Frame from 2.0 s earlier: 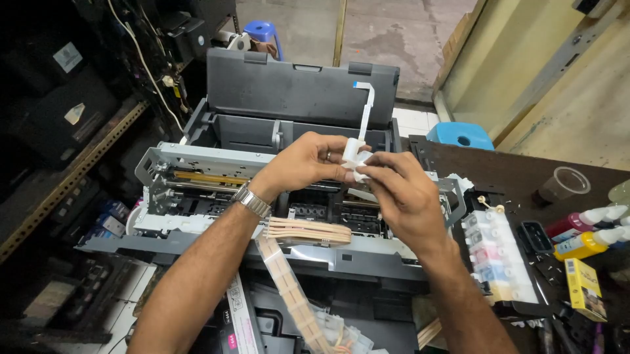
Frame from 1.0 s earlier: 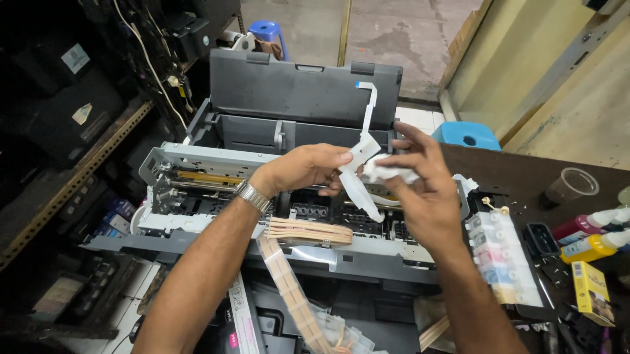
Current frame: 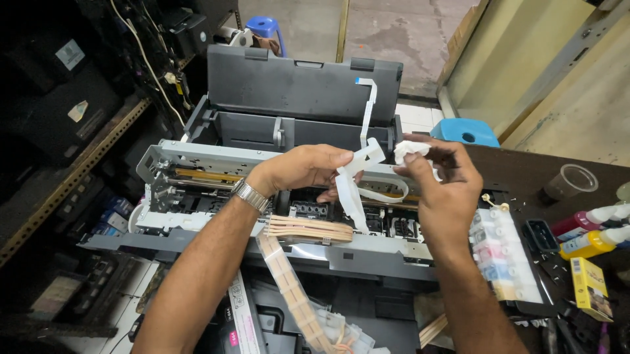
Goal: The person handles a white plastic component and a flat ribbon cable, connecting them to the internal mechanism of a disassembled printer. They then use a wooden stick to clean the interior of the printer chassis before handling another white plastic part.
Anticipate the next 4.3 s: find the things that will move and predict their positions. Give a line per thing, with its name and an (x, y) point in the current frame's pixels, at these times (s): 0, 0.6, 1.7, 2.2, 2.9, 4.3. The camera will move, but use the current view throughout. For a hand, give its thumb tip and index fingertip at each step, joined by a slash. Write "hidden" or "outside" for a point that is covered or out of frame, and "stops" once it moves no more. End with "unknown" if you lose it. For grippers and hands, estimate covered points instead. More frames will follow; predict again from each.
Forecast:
white translucent plastic bracket: (352, 179) (356, 189) (364, 170) (380, 161) (354, 144) (389, 229)
crumpled white tissue: (411, 151) (398, 178) (406, 168) (421, 165) (504, 199) (473, 326)
left hand: (355, 154)/(364, 181) (360, 173)/(366, 191) (372, 185)/(362, 175) (378, 198)/(372, 165) (360, 165)/(352, 143) (386, 251)/(395, 239)
right hand: (409, 155)/(416, 150) (371, 177)/(383, 166) (386, 162)/(397, 153) (396, 152)/(406, 152) (490, 194)/(482, 194) (482, 351)/(487, 344)

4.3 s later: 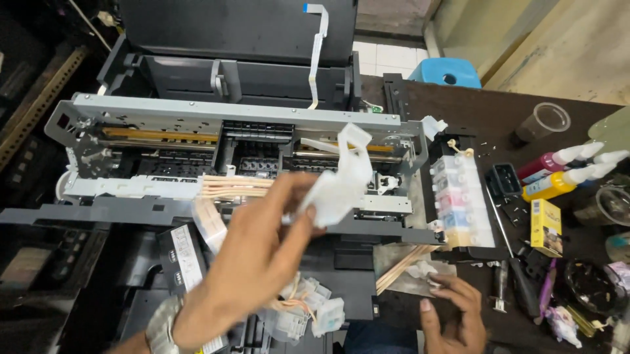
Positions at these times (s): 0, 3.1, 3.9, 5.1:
white translucent plastic bracket: (340, 182) (353, 260) stops
metal tweezers: hidden hidden (316, 148) (335, 134)

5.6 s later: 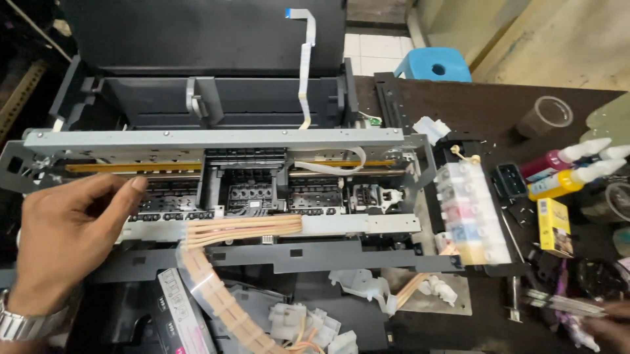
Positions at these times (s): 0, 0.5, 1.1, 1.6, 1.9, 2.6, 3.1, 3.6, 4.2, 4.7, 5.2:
crumpled white tissue: (438, 289) (438, 289) (438, 289) (438, 289) (438, 289) (438, 289) (438, 289) (438, 289) (438, 289) (438, 289) (448, 343)
metal tweezers: (563, 303) (559, 316) (492, 298) (493, 339) stops
peach ribbon of ink tubes with white connector: (230, 230) (230, 230) (230, 230) (230, 230) (233, 231) (258, 225) (279, 239) (296, 230) (345, 195) (351, 184) (357, 184)
left hand: (144, 183)/(133, 213) (150, 198)/(141, 217) (220, 207)/(204, 202) (201, 227)/(194, 208) (195, 227)/(205, 219) (246, 216)/(260, 216) (279, 193)/(276, 227) (309, 216)/(307, 205) (372, 216)/(378, 167) (369, 203)/(359, 193) (378, 198)/(376, 189)
right hand: (577, 322)/(558, 309) (546, 322)/(549, 315) (486, 301)/(494, 302) (492, 286)/(497, 278) (388, 266)/(383, 248) (284, 255)/(273, 202) (312, 242)/(308, 206) (344, 233)/(334, 206) (357, 224)/(354, 191) (447, 312)/(450, 285) (460, 345)/(472, 353)

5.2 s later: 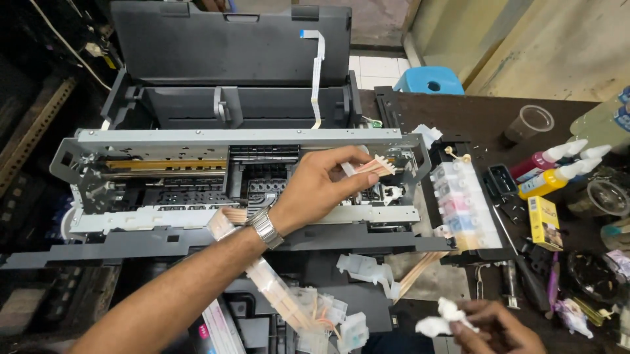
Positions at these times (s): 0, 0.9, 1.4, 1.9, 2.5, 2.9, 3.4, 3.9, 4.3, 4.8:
crumpled white tissue: (443, 320) (385, 177) (408, 175) (382, 180) (380, 181) (389, 183) (387, 181) (404, 182) (389, 185) (442, 184)
peach ribbon of ink tubes with white connector: (358, 171) (354, 181) (360, 183) (355, 186) (357, 187) (359, 184) (356, 183) (356, 179) (356, 182) (361, 183)
left hand: (376, 177)/(374, 172) (376, 186)/(380, 178) (382, 190)/(385, 182) (379, 194)/(381, 189) (379, 195)/(382, 188) (381, 193)/(380, 187) (382, 193)/(380, 184) (378, 186)/(379, 177) (381, 191)/(382, 182) (378, 190)/(382, 183)
right hand: (455, 322)/(466, 329) (389, 195)/(395, 174) (415, 178)/(419, 163) (381, 186)/(380, 175) (383, 185)/(381, 173) (398, 192)/(400, 176) (396, 194)/(396, 178) (413, 184)/(415, 169) (401, 194)/(404, 180) (445, 177)/(451, 166)

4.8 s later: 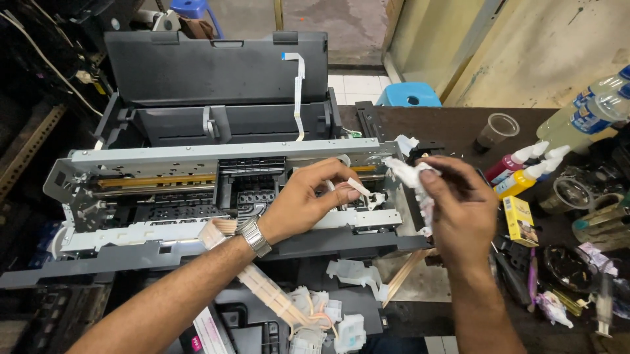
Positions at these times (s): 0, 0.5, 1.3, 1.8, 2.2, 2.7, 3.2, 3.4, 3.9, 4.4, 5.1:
crumpled white tissue: (415, 183) (394, 208) (425, 185) (360, 173) (371, 179) (379, 187) (404, 183) (391, 192) (363, 211) (392, 217) (346, 218)
peach ribbon of ink tubes with white connector: (343, 187) (343, 187) (345, 185) (336, 185) (337, 184) (338, 184) (318, 194) (307, 202) (306, 206) (301, 201) (297, 205)
left hand: (358, 191)/(362, 184) (361, 193)/(363, 185) (361, 189)/(363, 183) (361, 190)/(361, 187) (361, 190)/(360, 186) (357, 187)/(361, 180) (343, 171)/(346, 167) (334, 162)/(337, 157) (331, 163)/(333, 159) (324, 157)/(326, 152) (334, 154)/(338, 151)
right hand: (417, 176)/(422, 166) (368, 198)/(366, 188) (432, 172)/(441, 164) (359, 184)/(353, 173) (365, 171)/(365, 158) (361, 190)/(364, 174) (393, 189)/(388, 174) (356, 208)/(343, 204) (359, 219)/(358, 219) (394, 219)/(380, 216) (350, 222)/(341, 223)

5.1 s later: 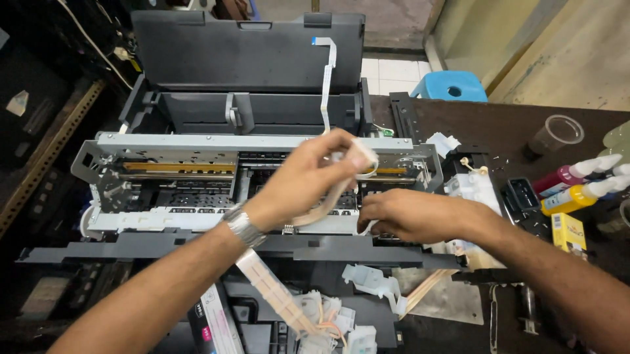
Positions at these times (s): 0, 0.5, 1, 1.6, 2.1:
crumpled white tissue: (368, 226) (490, 246) (514, 245) (431, 225) hidden
peach ribbon of ink tubes with white connector: (315, 213) (249, 225) (371, 227) (304, 226) (317, 227)
black printhead carriage: (263, 179) (263, 179) (263, 179) (281, 190) (369, 191)
left hand: (361, 161)/(365, 157) (412, 216)/(416, 200) (370, 197)/(391, 182) (252, 183)/(247, 203) (342, 186)/(323, 197)
right hand: (372, 231)/(363, 231) (494, 250)/(477, 243) (526, 240)/(509, 241) (410, 239)/(398, 224) (444, 234)/(434, 219)

